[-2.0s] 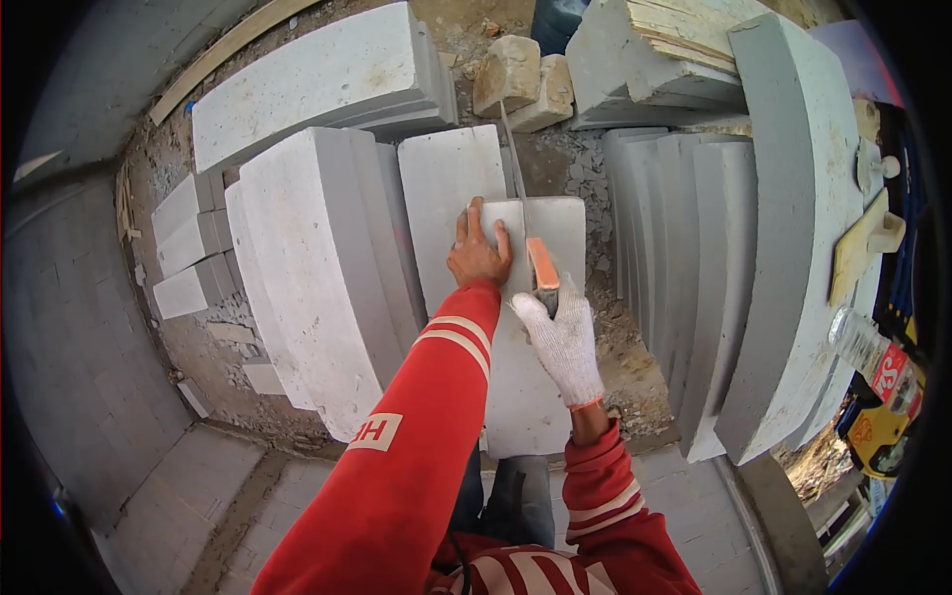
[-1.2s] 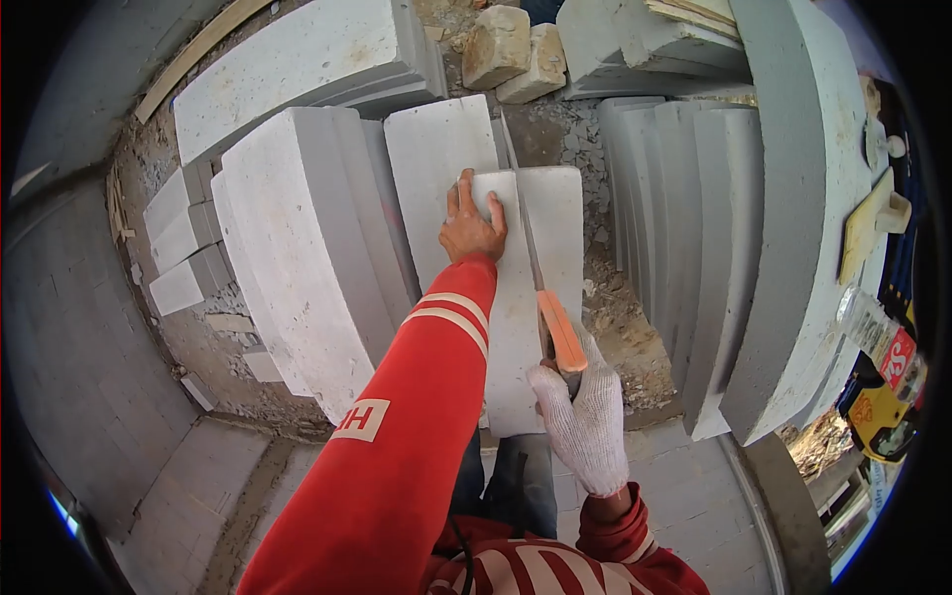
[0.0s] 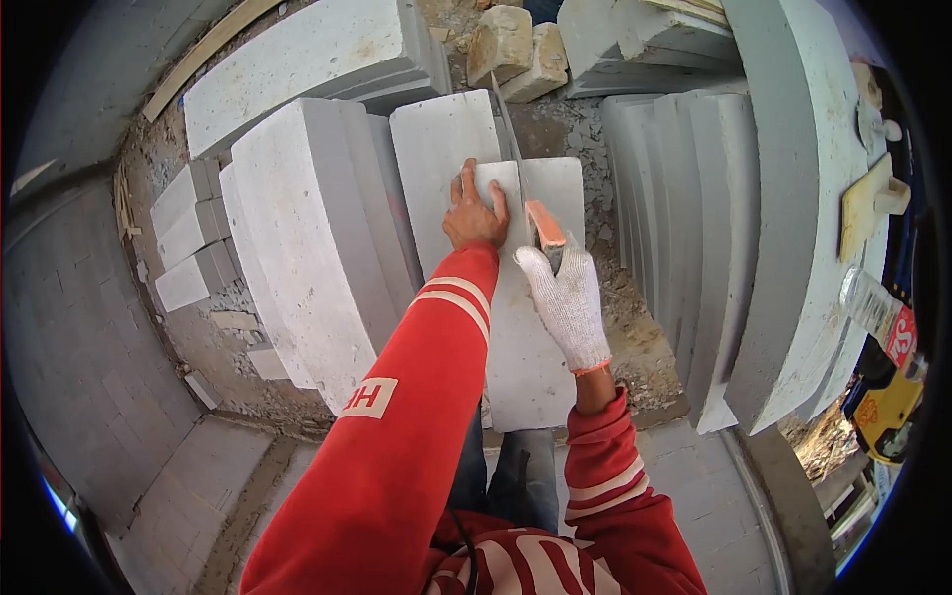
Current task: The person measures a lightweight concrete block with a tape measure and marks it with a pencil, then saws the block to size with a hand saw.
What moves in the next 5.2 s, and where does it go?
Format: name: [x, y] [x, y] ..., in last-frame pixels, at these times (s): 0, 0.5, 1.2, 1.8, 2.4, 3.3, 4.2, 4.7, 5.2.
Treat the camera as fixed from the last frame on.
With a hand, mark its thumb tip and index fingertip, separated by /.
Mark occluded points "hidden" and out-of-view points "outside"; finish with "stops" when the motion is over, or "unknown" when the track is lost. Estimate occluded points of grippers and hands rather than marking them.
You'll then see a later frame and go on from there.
hand saw with orange handle: [525, 199] [525, 211] [540, 299] [529, 238] [531, 235] [529, 226] [540, 286] [533, 263] [534, 279]
right hand: [521, 258]/[538, 258] [520, 286]/[541, 269] [533, 399]/[559, 352] [523, 335]/[537, 316] [524, 339]/[539, 306] [519, 302]/[540, 279] [537, 362]/[551, 342] [530, 343]/[548, 312] [524, 367]/[541, 333]

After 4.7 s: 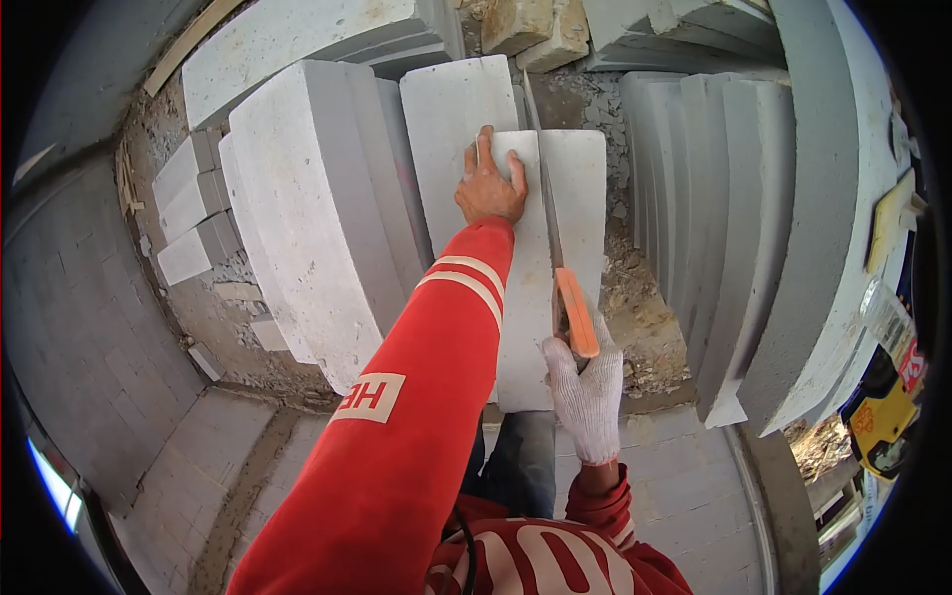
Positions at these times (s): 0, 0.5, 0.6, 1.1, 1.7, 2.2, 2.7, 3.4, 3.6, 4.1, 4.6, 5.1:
hand saw with orange handle: [553, 242] [551, 258] [547, 222] [554, 283] [550, 213] [549, 226] [549, 286] [552, 293] [559, 309] [558, 261] [552, 244] [559, 244]
right hand: [547, 329]/[566, 295] [537, 351]/[555, 315] [533, 316]/[550, 287] [544, 369]/[558, 348] [542, 310]/[556, 284] [540, 318]/[553, 313] [537, 375]/[548, 357] [539, 390]/[553, 371] [549, 414]/[563, 396] [562, 353]/[572, 343] [551, 336]/[570, 297] [556, 321]/[567, 308]

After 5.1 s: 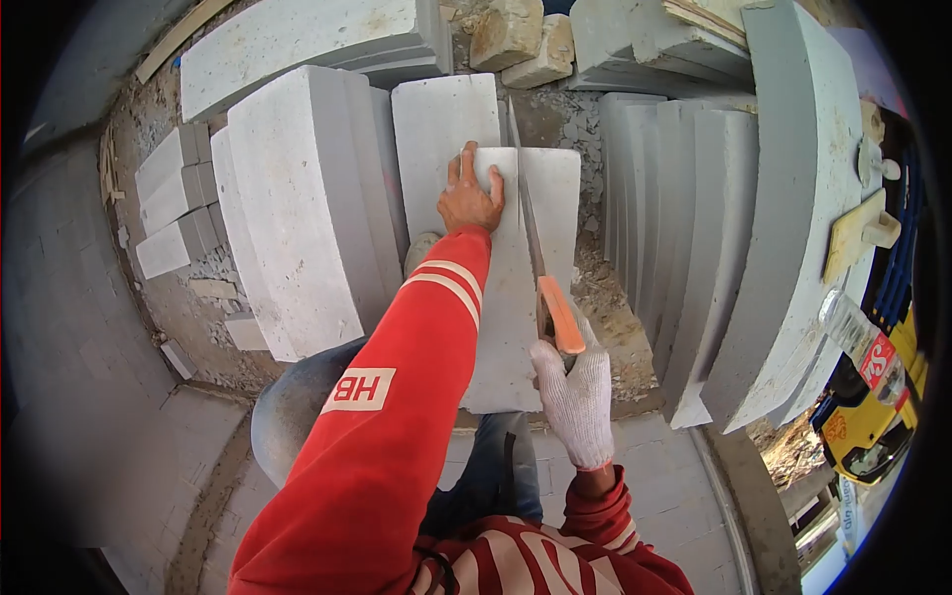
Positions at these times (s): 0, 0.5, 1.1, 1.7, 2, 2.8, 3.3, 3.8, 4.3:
hand saw with orange handle: [535, 253] [532, 253] [522, 192] [531, 263] [523, 204] [528, 274] [525, 239] [524, 257] [524, 258]
right hand: [531, 322]/[541, 311] [526, 325]/[541, 319] [514, 252]/[530, 250] [519, 343]/[536, 318] [513, 279]/[531, 261] [517, 355]/[533, 329] [519, 318]/[536, 287] [515, 340]/[531, 315] [513, 344]/[526, 333]

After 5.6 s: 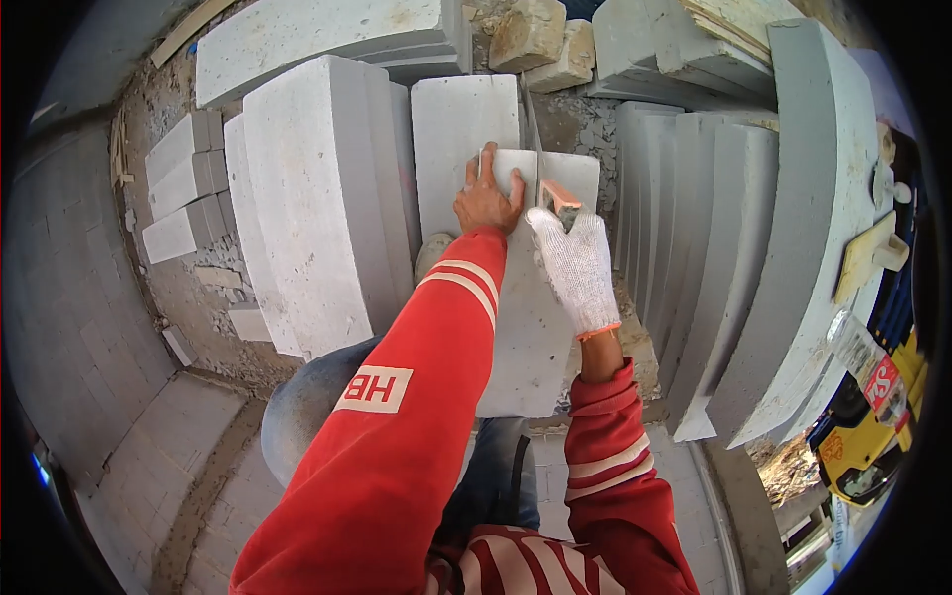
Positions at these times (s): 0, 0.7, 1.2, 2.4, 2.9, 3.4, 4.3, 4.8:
hand saw with orange handle: [543, 178] [546, 233] [545, 231] [541, 291] [541, 301] [536, 295] [542, 309] [551, 276]
right hand: [531, 231]/[548, 239] [542, 290]/[554, 295] [529, 305]/[545, 289] [525, 373]/[542, 353] [518, 384]/[542, 352] [517, 376]/[534, 353] [523, 387]/[544, 366] [546, 362]/[559, 340]

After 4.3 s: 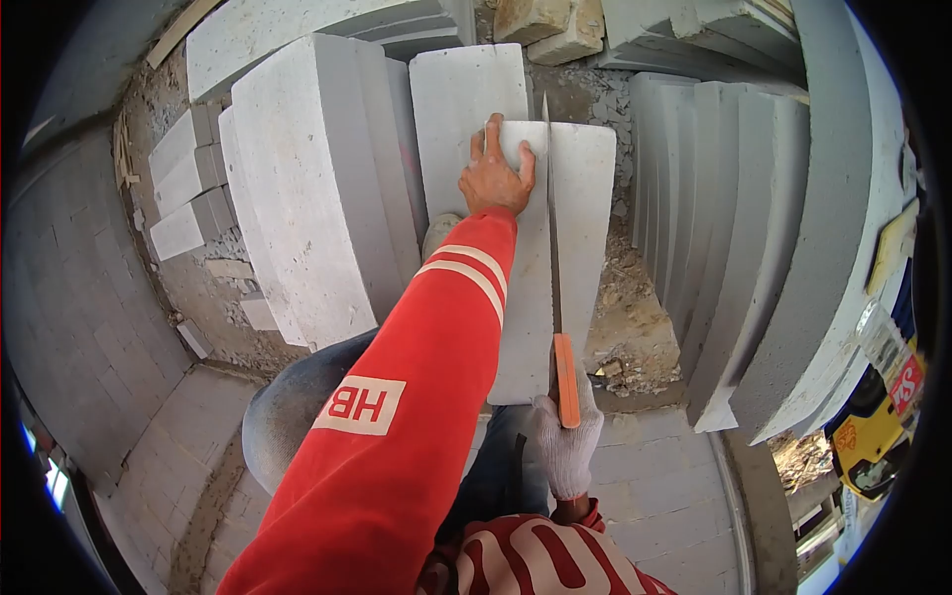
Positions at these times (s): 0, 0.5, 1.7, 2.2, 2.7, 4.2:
hand saw with orange handle: [556, 293] [565, 258] [550, 169] [554, 171] [554, 188] [555, 223]
right hand: [536, 379]/[560, 355] [560, 356]/[575, 329] [545, 219]/[554, 236] [539, 242]/[555, 229] [536, 259]/[556, 236] [538, 313]/[565, 280]

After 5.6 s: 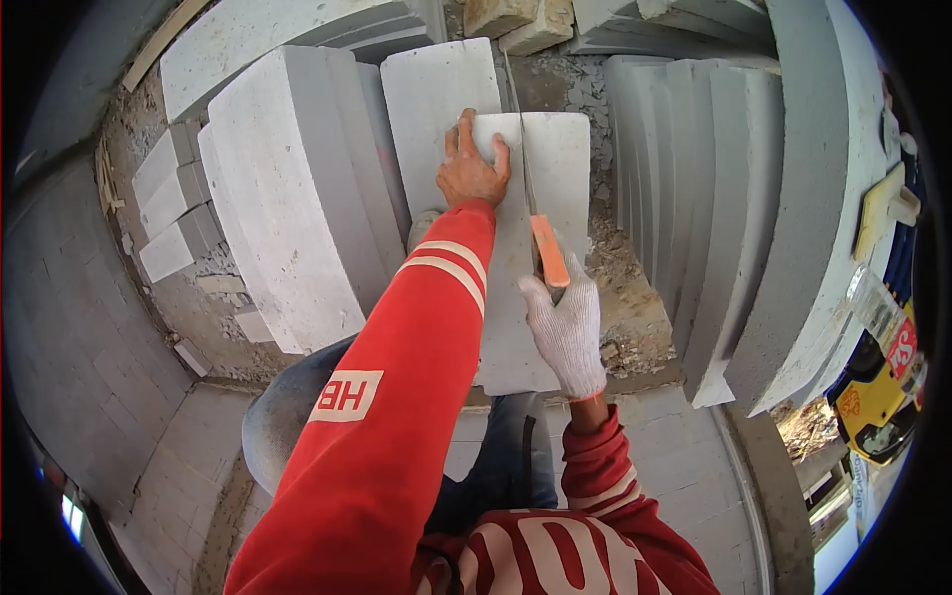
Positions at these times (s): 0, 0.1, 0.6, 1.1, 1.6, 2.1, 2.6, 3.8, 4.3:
hand saw with orange handle: [531, 202] [529, 180] [530, 174] [528, 183] [531, 188] [525, 152] [515, 122] [528, 157] [534, 205]
right hand: [525, 295]/[551, 262] [521, 267]/[548, 236] [516, 246]/[539, 216] [518, 261]/[536, 244] [524, 270]/[541, 261] [514, 212]/[531, 219] [518, 153]/[527, 173] [517, 212]/[535, 217] [521, 277]/[542, 249]

